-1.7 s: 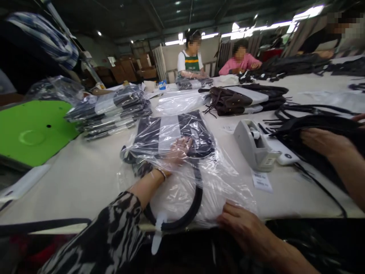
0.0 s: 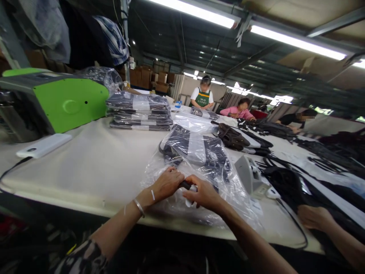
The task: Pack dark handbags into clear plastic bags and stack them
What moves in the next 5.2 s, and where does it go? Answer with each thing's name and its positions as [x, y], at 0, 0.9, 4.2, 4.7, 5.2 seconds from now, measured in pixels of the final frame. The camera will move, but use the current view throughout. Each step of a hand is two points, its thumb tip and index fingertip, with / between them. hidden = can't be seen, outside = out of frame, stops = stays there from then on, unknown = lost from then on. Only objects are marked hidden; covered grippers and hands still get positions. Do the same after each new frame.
clear plastic bag: [197, 171] [194, 172] [188, 177] [186, 181] [200, 168]
left hand: [184, 184]/[181, 183] [194, 198]/[193, 195] unknown
right hand: [187, 194]/[185, 186] [197, 202]/[188, 183] [200, 175]/[201, 165] [231, 225]/[242, 211] [215, 156]/[214, 149]

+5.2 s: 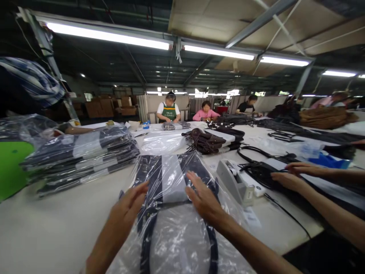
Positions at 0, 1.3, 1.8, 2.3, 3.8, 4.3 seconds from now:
clear plastic bag: [176, 213] [170, 196] [172, 188] [177, 205] [171, 223] [171, 223]
white barcode label: [251, 218] [251, 218] [251, 218] [251, 218] [247, 218] [219, 247]
right hand: [188, 187]/[187, 174] [188, 159]/[191, 155] [193, 152]/[193, 152] [254, 198]/[258, 204] [263, 205]/[263, 210] [230, 234]/[228, 225]

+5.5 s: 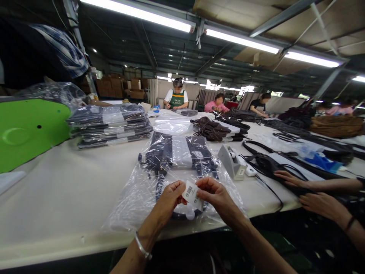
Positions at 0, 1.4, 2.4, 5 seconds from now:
white barcode label: [191, 193] [196, 190] [191, 190] [163, 175]
left hand: [188, 183]/[189, 191] [197, 193]/[195, 185] [193, 191]/[189, 197] [165, 174]/[165, 170]
right hand: [197, 192]/[197, 187] [200, 187]/[199, 190] [196, 196]/[196, 196] [165, 140]/[163, 140]

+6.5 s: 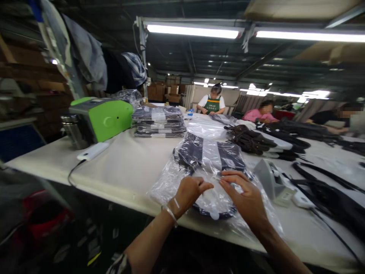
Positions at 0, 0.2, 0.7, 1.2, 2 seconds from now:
white barcode label: [216, 183] [198, 186] [150, 217] [151, 194] [152, 172]
left hand: [211, 184]/[203, 191] [209, 179]/[203, 179] [200, 167]/[203, 167] [147, 147]/[143, 140] [186, 147]/[181, 142]
right hand: [221, 182]/[221, 183] [203, 188]/[202, 191] [191, 192]/[198, 169] [239, 162]/[237, 157] [219, 162]/[224, 159]

